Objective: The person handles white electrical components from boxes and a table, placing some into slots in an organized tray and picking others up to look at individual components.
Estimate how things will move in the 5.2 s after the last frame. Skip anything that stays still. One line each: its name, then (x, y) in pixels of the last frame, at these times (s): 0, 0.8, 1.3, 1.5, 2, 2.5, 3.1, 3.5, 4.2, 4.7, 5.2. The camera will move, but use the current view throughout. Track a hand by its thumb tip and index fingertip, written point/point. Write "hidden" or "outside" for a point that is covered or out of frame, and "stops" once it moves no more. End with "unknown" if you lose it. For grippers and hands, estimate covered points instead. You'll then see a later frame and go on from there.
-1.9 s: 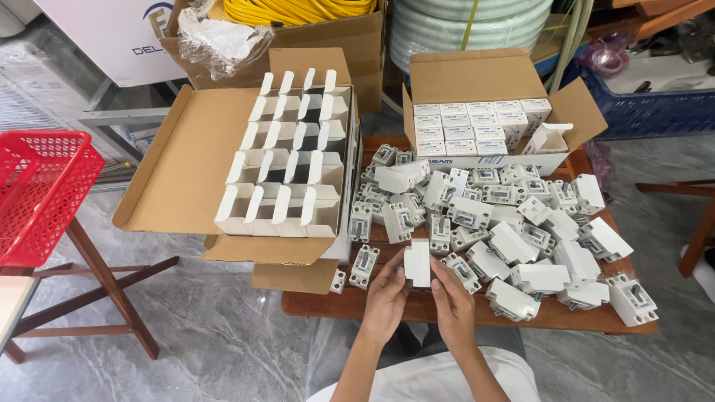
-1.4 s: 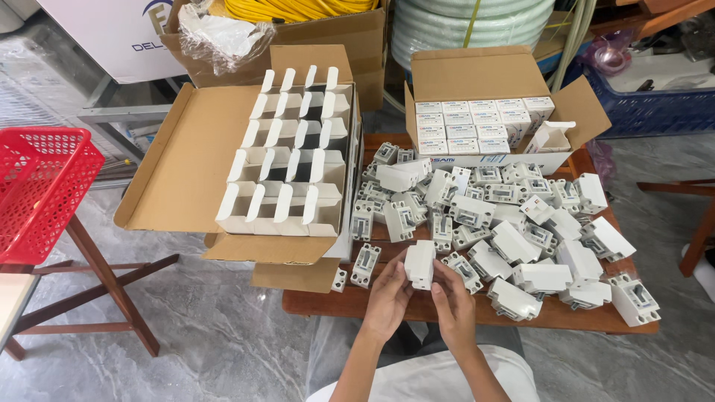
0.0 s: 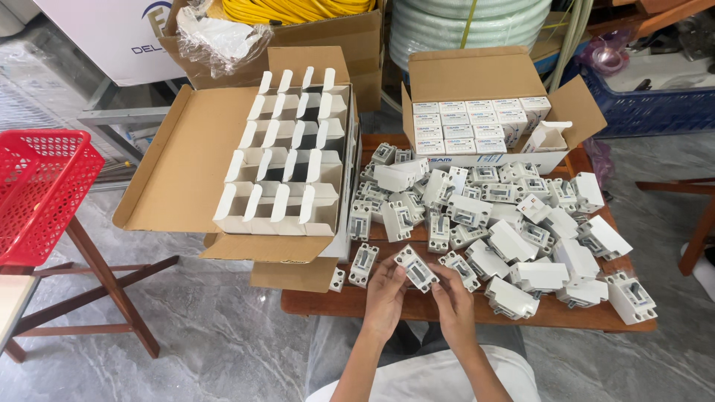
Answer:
white circuit breaker: (416, 269) (422, 271) (431, 272) (428, 272) (422, 276) (514, 281) (568, 294) (540, 300) (423, 275) (415, 276) (412, 277)
small white cardboard box: (547, 137) (547, 137) (547, 137) (547, 137) (547, 137) (547, 137) (564, 124) (455, 223) (411, 293) (418, 291) (422, 286)
left hand: (402, 268)/(403, 254) (410, 271)/(412, 256) (418, 276)/(417, 264) (416, 276)/(418, 263) (407, 270)/(409, 268) (544, 170)/(545, 162) (564, 130)/(559, 125) (468, 225)/(452, 210) (432, 301)/(404, 265) (428, 300)/(400, 265) (426, 300)/(397, 270)
right hand: (436, 282)/(429, 265) (415, 289)/(426, 268) (428, 284)/(439, 268) (423, 288)/(439, 266) (417, 290)/(429, 268) (506, 294)/(530, 278) (569, 299)/(587, 291) (533, 314)/(560, 297) (418, 287)/(441, 267) (411, 293)/(430, 274) (420, 301)/(430, 294)

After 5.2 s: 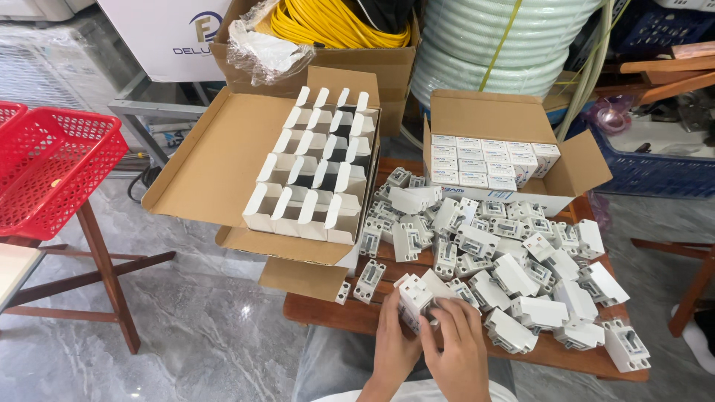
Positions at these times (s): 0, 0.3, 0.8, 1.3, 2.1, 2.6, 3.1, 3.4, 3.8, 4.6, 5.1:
small clear bag of screws: hidden hidden hidden hidden hidden (448, 240) (445, 282) (444, 289) hidden hidden hidden
left hand: (426, 320)/(401, 288) (428, 322)/(405, 284) (430, 325)/(406, 285) (423, 321)/(403, 288) (441, 329)/(414, 299) (444, 328)/(406, 294) (443, 327)/(408, 294) (442, 327)/(407, 294) (437, 320)/(399, 290) (434, 319)/(415, 298) (432, 317)/(411, 299)
right hand: (422, 319)/(433, 314) (425, 323)/(433, 317) (427, 325)/(434, 319) (421, 319)/(433, 318) (427, 243)/(440, 232) (454, 235)/(453, 224) (439, 290)/(436, 269) (438, 293)/(434, 278) (442, 303)/(433, 306) (439, 324)/(434, 299) (433, 307)/(432, 291)

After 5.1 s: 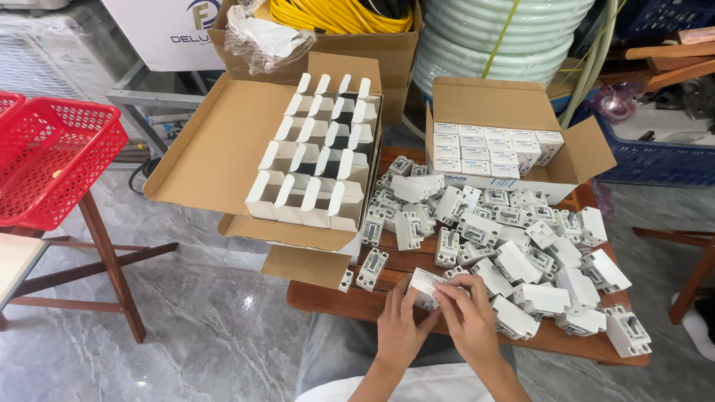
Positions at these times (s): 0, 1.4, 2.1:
small white cardboard box: (428, 288) (459, 262) (529, 169)
left hand: (438, 305)/(418, 288) (427, 304)/(411, 272) (425, 302)/(416, 279)
right hand: (440, 295)/(439, 278) (458, 271)/(476, 248) (520, 162)/(530, 165)

